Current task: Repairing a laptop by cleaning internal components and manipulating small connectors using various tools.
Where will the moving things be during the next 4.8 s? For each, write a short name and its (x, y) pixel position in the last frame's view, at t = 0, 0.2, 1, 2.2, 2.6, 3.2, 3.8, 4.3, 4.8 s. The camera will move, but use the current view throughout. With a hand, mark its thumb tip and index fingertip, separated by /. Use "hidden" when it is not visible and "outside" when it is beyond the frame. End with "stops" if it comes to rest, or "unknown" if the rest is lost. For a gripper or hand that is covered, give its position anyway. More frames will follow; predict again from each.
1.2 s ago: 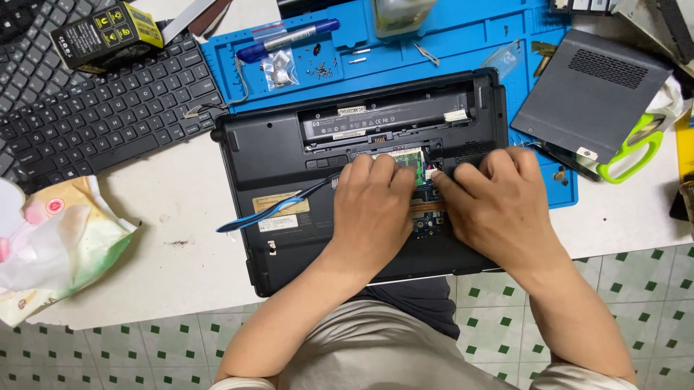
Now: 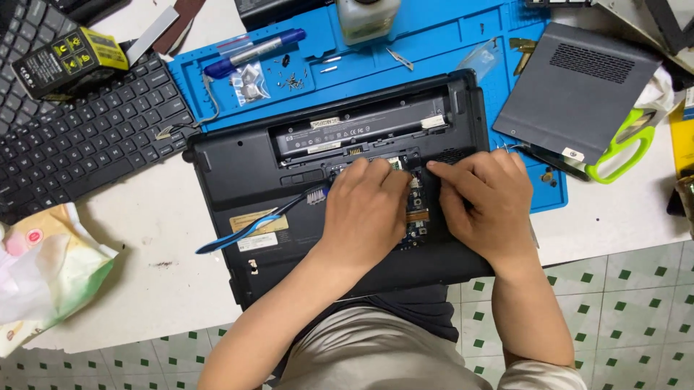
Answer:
left hand: (400, 187)/(404, 184) (401, 183)/(402, 187) (410, 185)/(402, 186) (411, 187)/(404, 186) (410, 189)/(404, 186) (407, 188)/(406, 185) (391, 201)/(424, 169) (397, 202)/(426, 167) (401, 204)/(419, 147)
right hand: (449, 176)/(429, 168) (452, 175)/(430, 167) (462, 172)/(443, 169) (460, 172)/(442, 169) (462, 172)/(442, 168) (466, 171)/(447, 166) stops

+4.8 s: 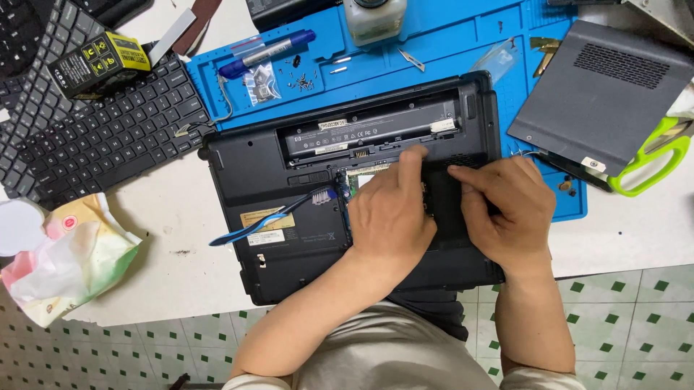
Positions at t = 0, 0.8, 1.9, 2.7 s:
curved metal tweezers: (527, 154) (527, 154) (527, 154) (542, 170)
left hand: (402, 207)/(421, 151) (402, 200)/(424, 167) (267, 232)/(277, 234) (268, 237)/(283, 239)
right hand: (471, 176)/(449, 168) (471, 175)/(450, 169) (535, 184)/(538, 168) (549, 194)/(548, 191)

